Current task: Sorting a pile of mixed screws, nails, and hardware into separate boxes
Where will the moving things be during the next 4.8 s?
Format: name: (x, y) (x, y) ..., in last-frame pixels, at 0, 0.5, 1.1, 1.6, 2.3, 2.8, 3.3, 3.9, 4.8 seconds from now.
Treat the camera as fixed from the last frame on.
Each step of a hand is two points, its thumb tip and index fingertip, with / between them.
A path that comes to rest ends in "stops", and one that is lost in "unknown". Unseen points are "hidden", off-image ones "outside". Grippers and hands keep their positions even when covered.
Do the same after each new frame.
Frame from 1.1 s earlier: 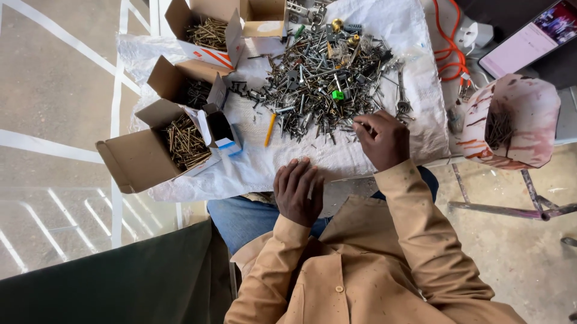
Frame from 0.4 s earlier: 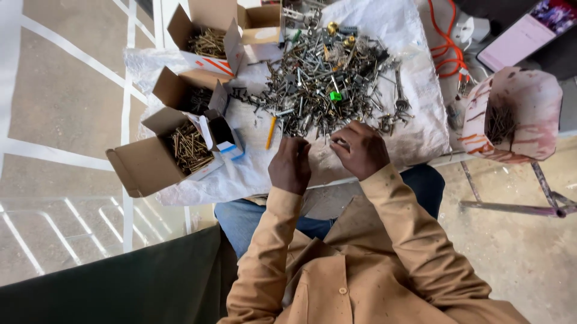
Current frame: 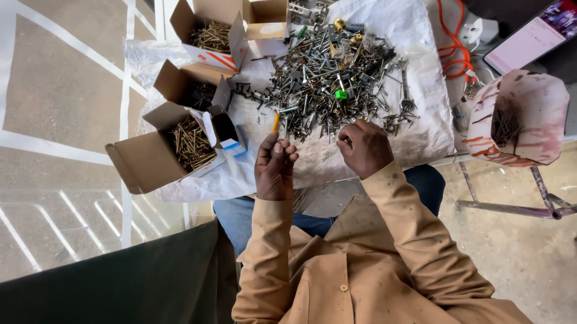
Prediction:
handful of small dark screws: hidden (290, 152) (311, 162) (309, 162) (300, 159) (298, 161) stops
left hand: (280, 146)/(277, 137) (288, 149)/(287, 140) (308, 149)/(313, 140) (301, 151)/(309, 142) (293, 152)/(300, 142) (289, 153)/(299, 143) stops
right hand: (340, 144)/(342, 139) (341, 139)/(339, 133) (333, 140)/(337, 139) (328, 142)/(336, 135) (356, 125)/(362, 123) (338, 130)/(339, 130) (332, 130)/(328, 123) (338, 119)/(335, 118) (303, 152)/(302, 148)

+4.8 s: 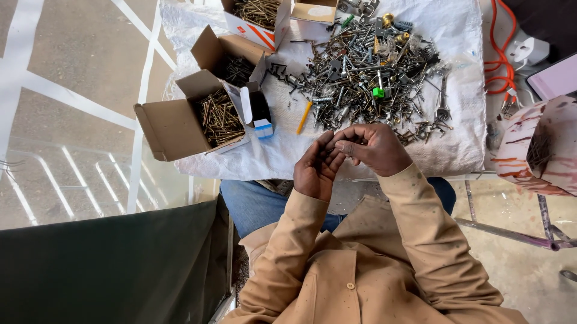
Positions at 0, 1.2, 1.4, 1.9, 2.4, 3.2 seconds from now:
left hand: (315, 144)/(330, 134) (327, 147)/(329, 133) (322, 144)/(327, 133) (310, 140)/(329, 135) (313, 141)/(329, 134) (317, 142)/(329, 134)
right hand: (337, 144)/(336, 140) (374, 117)/(375, 113) (367, 129)/(365, 118) (366, 127)/(366, 122) (351, 131)/(350, 128) (358, 126)/(359, 125)

